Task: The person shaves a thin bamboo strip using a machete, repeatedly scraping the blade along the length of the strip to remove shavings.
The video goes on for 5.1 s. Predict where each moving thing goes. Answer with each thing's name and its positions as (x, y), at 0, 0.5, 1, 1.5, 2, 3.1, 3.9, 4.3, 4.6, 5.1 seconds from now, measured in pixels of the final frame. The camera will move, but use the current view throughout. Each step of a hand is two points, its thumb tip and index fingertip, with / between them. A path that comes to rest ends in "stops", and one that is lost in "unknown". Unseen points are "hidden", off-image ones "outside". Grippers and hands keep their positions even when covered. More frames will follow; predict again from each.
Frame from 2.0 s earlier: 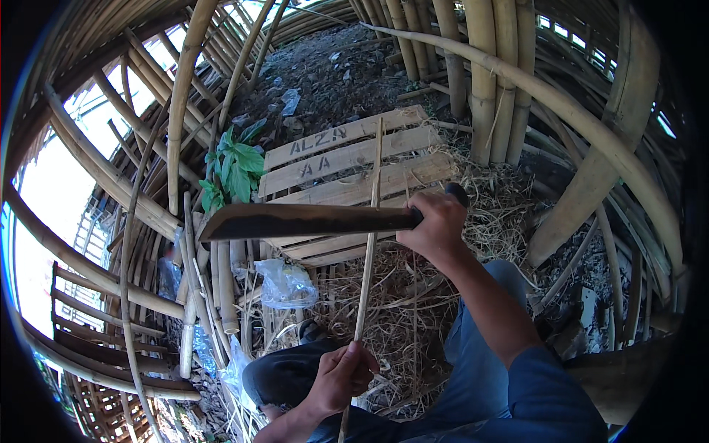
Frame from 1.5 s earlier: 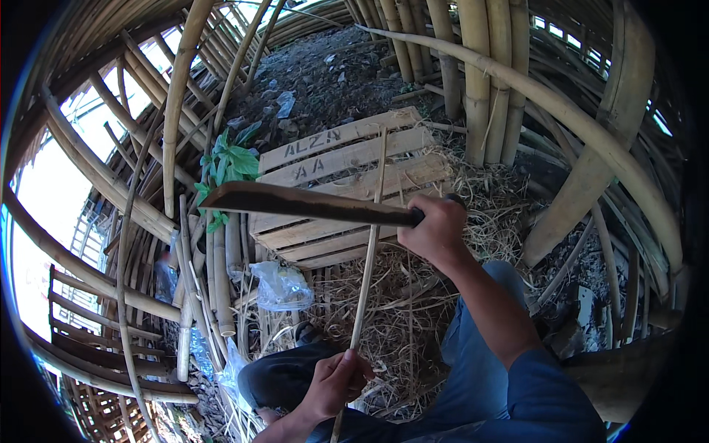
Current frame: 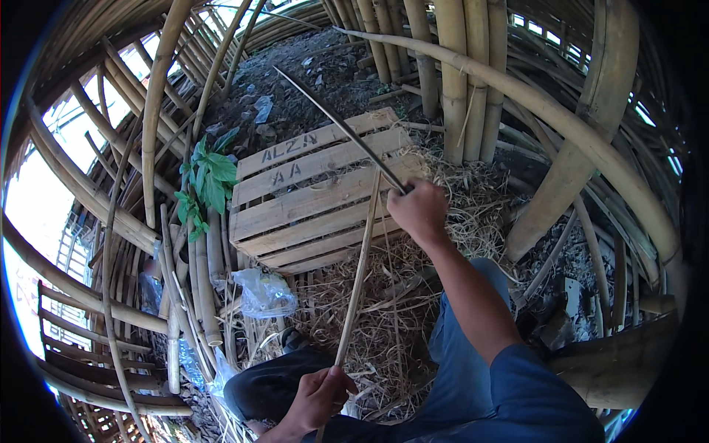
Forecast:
machete with dark handle: (352, 135) (387, 131) (330, 181) (278, 253) (292, 285) (307, 244) (309, 232) (322, 195) (292, 288) (302, 271)
thin bamboo strip: (357, 293) (336, 282) (336, 303) (327, 292) (329, 292) (337, 297) (333, 291) (345, 293) (337, 292) (333, 295)
left hand: (334, 369)/(353, 390) (319, 356)/(343, 382) (328, 314)/(353, 339) (323, 304)/(349, 325) (323, 301)/(349, 330) (329, 320)/(350, 350) (326, 336)/(345, 363) (334, 341)/(354, 367) (333, 340)/(351, 361) (330, 341)/(346, 361)
right hand: (397, 195)/(402, 199) (400, 194)/(408, 202) (326, 249)/(339, 253) (362, 240)/(368, 256) (362, 242)/(369, 248) (382, 208)/(387, 217) (387, 207)/(390, 217) (395, 195)/(400, 205) (362, 241)/(369, 247) (369, 229)/(377, 237)

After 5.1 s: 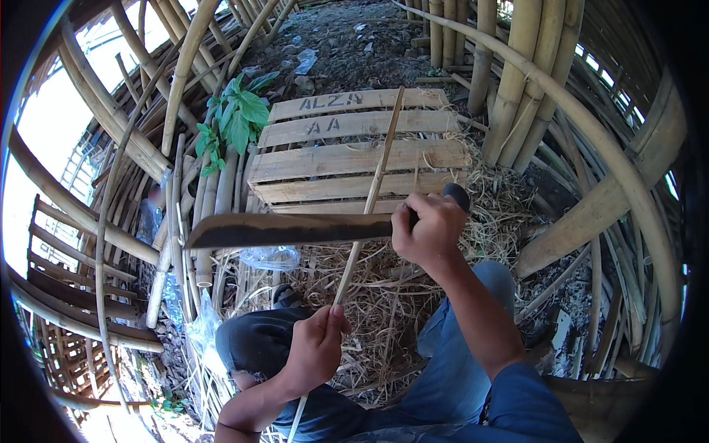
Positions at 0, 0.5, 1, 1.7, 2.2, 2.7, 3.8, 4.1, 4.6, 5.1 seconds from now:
machete with dark handle: (327, 227) (348, 185) (337, 197) (346, 188) (372, 144) (437, 101) (376, 163) (397, 144) (380, 153) (403, 114)
thin bamboo strip: (352, 260) (365, 259) (359, 259) (362, 256) (364, 254) (375, 265) (365, 259) (365, 259) (371, 261) (378, 262)
left hand: (337, 309)/(347, 333) (343, 322)/(346, 341) (339, 320)/(340, 335) (336, 322)/(340, 338) (340, 329)/(345, 342) (345, 330)/(343, 341) (332, 336)/(326, 347) (332, 337)/(325, 346) (322, 344)/(322, 349) (331, 347)/(336, 360)
right hand: (409, 201)/(414, 212) (430, 179)/(435, 190) (421, 186)/(422, 197) (433, 176)/(434, 188) (444, 170)/(445, 185) (474, 161)/(468, 172) (457, 171)/(454, 182) (462, 169)/(462, 180) (459, 171)/(457, 181) (470, 154)/(463, 163)

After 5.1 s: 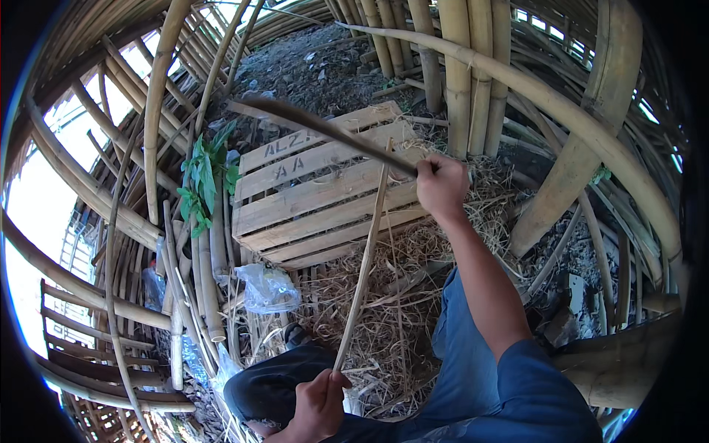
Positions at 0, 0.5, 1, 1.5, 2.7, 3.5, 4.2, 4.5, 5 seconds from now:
machete with dark handle: (352, 142) (408, 127) (332, 182) (413, 134) (305, 279) (310, 251) (308, 290) (319, 227) (320, 226)
thin bamboo strip: (361, 286) (332, 299) (335, 305) (380, 281) (326, 292) (334, 285) (342, 274) (345, 270) (349, 271)
left hand: (337, 373)/(345, 383) (324, 344)/(343, 362) (326, 313)/(361, 329) (370, 354)/(384, 355) (326, 318)/(343, 331) (331, 327)/(347, 344) unknown
right hand: (425, 161)/(421, 171) (427, 159)/(428, 180) (326, 240)/(340, 249) (381, 175)/(390, 184) (372, 239)/(379, 243) (383, 217)/(390, 223) (368, 247)/(375, 251) (396, 205)/(401, 214) (395, 209)/(398, 216)

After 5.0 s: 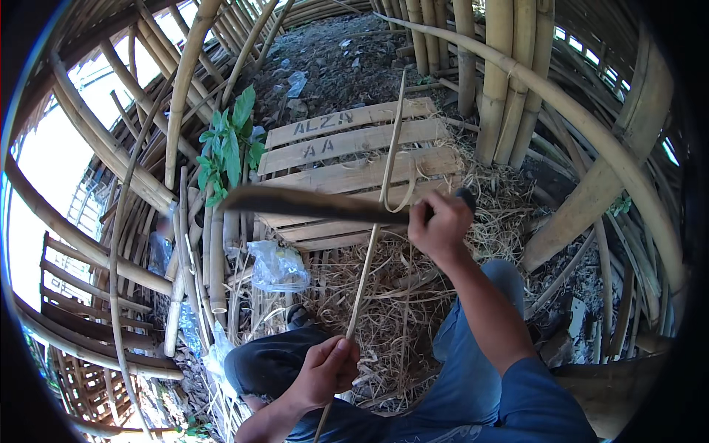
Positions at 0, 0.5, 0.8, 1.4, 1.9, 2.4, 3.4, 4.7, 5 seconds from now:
machete with dark handle: (346, 208) (382, 141) (320, 249) (336, 208) (321, 248) (341, 216) (347, 194) (384, 105) (331, 178)
thin bamboo strip: (369, 257) (373, 247) (356, 244) (353, 247) (359, 260) (365, 264) (361, 265) (337, 266) (345, 248)
left hand: (345, 338)/(355, 358) (333, 365)/(340, 382) (329, 359)/(341, 376) (330, 374)/(340, 389) (335, 379)/(344, 395) (330, 396)/(339, 410) (326, 411)/(337, 416) (337, 290)/(352, 301) (348, 279)/(362, 279)
right hand: (422, 202)/(424, 209) (444, 177)/(445, 191) (398, 216)/(404, 226) (417, 202)/(422, 215) (400, 219)/(406, 227) (415, 197)/(421, 209) (420, 194)/(422, 207) (406, 191)/(431, 190) (391, 210)/(406, 213)

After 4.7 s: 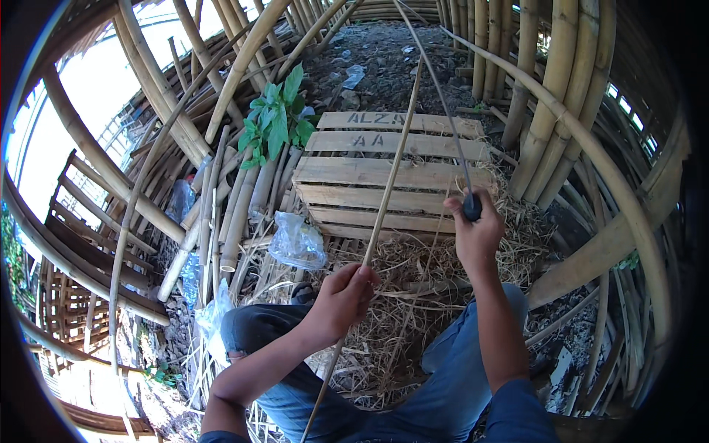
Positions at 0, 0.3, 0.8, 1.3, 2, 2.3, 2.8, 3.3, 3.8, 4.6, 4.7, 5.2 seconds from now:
machete with dark handle: (449, 116) (383, 167) (347, 206) (346, 213) (372, 183) (387, 169) (399, 163) (414, 149) (373, 197) (368, 195) (370, 193) (403, 158)
thin bamboo strip: (371, 246) (381, 233) (374, 231) (375, 236) (395, 234) (396, 236) (404, 242) (402, 250) (391, 246) (384, 242) (387, 244) (390, 251)
left hand: (365, 268)/(376, 282) (377, 260)/(389, 265) (367, 270)/(379, 266) (362, 281)/(375, 276) (367, 300)/(379, 295) (362, 313)/(374, 306) (356, 342)/(366, 342) (331, 369)/(341, 358) (330, 354)/(333, 340) (328, 355)/(329, 338) (325, 359)/(327, 342) (321, 374)/(323, 359)
right hand: (449, 196)/(469, 202) (429, 211)/(442, 217) (412, 221)/(418, 212) (406, 220)/(417, 217) (431, 201)/(439, 198) (439, 195)/(450, 194) (449, 193)/(458, 196) (463, 194)/(471, 196) (430, 212)/(439, 212) (421, 217)/(432, 216) (423, 211)/(437, 211) (447, 200)/(455, 202)

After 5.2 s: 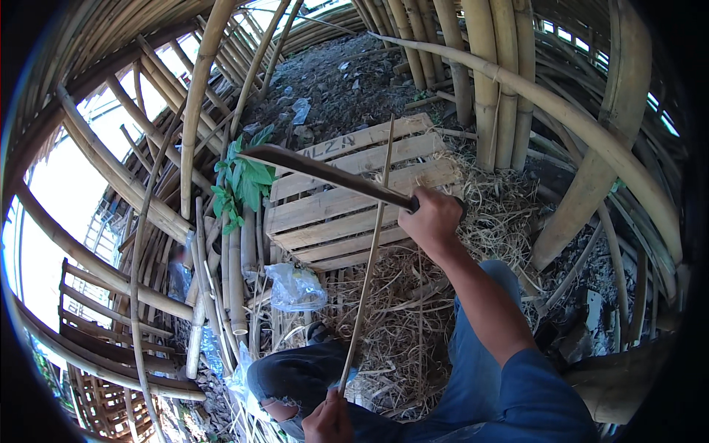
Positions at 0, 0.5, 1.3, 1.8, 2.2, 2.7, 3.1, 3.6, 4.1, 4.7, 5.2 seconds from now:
machete with dark handle: (352, 183) (342, 200) (360, 165) (359, 163) (374, 143) (420, 124) (390, 136) (304, 238) (298, 271) (303, 258) (308, 264)
thin bamboo strip: (369, 275) (364, 275) (365, 274) (368, 277) (370, 277) (377, 283) (316, 295) (336, 267) (339, 261) (343, 268) (347, 270)
left hand: (344, 406)/(341, 392) (331, 411)/(329, 393) (318, 418)/(314, 396) (318, 425)/(314, 407) (313, 427)/(313, 416) (314, 440)/(318, 429) (320, 329)/(331, 319) (335, 279)/(348, 270) (339, 288)/(353, 287) (343, 295)/(356, 283) (345, 300)/(358, 288)
right hand: (408, 205)/(417, 204) (403, 208)/(411, 207) (416, 201)/(424, 199) (422, 187)/(429, 188) (427, 178)/(434, 183) (452, 173)/(458, 176) (401, 200)/(419, 198) (365, 256)/(378, 251) (360, 268)/(365, 259) (365, 268)/(375, 252) (375, 252)/(378, 242)

